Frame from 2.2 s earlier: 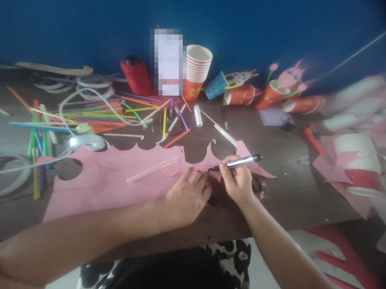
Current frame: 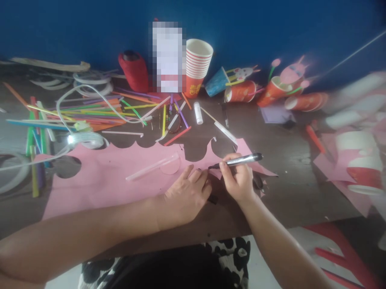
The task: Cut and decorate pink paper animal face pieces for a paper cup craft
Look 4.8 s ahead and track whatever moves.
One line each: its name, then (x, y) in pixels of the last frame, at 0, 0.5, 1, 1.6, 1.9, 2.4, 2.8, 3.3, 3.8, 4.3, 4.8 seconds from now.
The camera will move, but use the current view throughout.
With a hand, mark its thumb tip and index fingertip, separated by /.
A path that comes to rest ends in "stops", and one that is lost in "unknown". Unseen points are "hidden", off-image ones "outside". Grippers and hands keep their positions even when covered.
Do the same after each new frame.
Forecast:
black and silver marker: (237, 161) (238, 161) (238, 162) (236, 161) (236, 162) (239, 159) (239, 160) (251, 161) (284, 198) (239, 187) (230, 182)
black marker cap: (212, 199) (212, 199) (212, 199) (212, 199) (212, 199) (212, 199) (212, 199) (213, 196) (210, 187) (208, 186) (206, 187)
right hand: (223, 164)/(224, 163) (224, 164)/(225, 163) (223, 165)/(223, 164) (221, 166)/(221, 164) (221, 165)/(221, 163) (224, 163)/(225, 162) (225, 163)/(225, 162) (231, 161)/(231, 160) (253, 187)/(247, 186) (221, 187)/(218, 185) (213, 184)/(202, 175)

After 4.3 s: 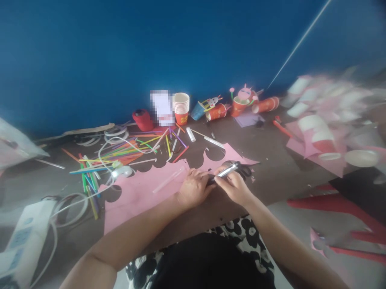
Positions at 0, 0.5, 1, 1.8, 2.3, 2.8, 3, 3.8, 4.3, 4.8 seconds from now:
black and silver marker: (225, 173) (221, 173) (223, 175) (221, 130) stops
black marker cap: (210, 181) (210, 184) (217, 163) (227, 136) stops
translucent glue stick: (168, 181) (168, 181) (168, 181) (168, 181) (168, 181) (168, 181) (168, 181) (162, 172) (156, 174) (161, 168)
left hand: (215, 186)/(211, 177) (213, 186)/(209, 178) (215, 188)/(211, 177) (219, 204)/(215, 179) (219, 211)/(215, 179) (216, 203)/(213, 182) (213, 201)/(212, 192) (153, 182)/(158, 175) (181, 186)/(179, 178) (172, 176)/(174, 178)
right hand: (216, 177)/(215, 177) (212, 177)/(205, 175) (214, 178)/(211, 179) (218, 170)/(213, 170) (219, 177)/(214, 173) (215, 176)/(211, 171) stops

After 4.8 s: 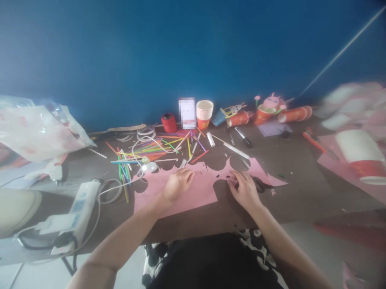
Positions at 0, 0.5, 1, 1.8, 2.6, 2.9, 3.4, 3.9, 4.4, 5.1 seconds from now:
white pen: (236, 150) (236, 150) (236, 150) (236, 150) (232, 148) (234, 149) (224, 161) (222, 175) (220, 189) (225, 186)
thin red stick: (200, 157) (200, 157) (211, 168) (221, 171) (212, 169) stops
translucent glue stick: (182, 167) (192, 172) (189, 170) stops
left hand: (192, 175)/(193, 177) (207, 190)/(207, 191) (211, 185)/(212, 184) (213, 185)/(214, 182) (212, 189)/(215, 180) (213, 188)/(216, 180) (212, 188)/(215, 181) (211, 188)/(215, 181) (213, 188)/(213, 181) (210, 186)/(213, 183)
right hand: (231, 181)/(230, 173) (231, 180)/(230, 173) (230, 180)/(230, 172) (230, 174)/(228, 168) (235, 149)/(234, 149) (234, 151)/(235, 148) (224, 158)/(221, 160) unknown

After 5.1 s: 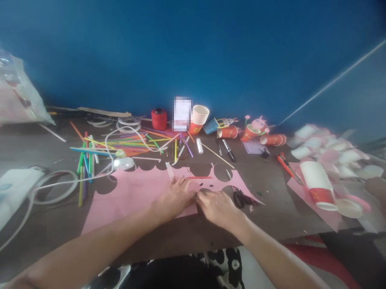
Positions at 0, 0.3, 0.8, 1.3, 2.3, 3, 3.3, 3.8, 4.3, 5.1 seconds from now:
white pen: (210, 198) (212, 196) (218, 178) (209, 191) (211, 186) (209, 187) stops
left hand: (192, 196)/(195, 193) (196, 199)/(194, 194) (197, 203)/(195, 199) (194, 207)/(192, 201) (190, 217)/(194, 210) (189, 218)/(195, 208) stops
right hand: (199, 199)/(200, 200) (207, 204)/(207, 191) (213, 180)/(207, 176) (200, 188)/(198, 183) (200, 183)/(202, 190) (198, 185)/(200, 190) stops

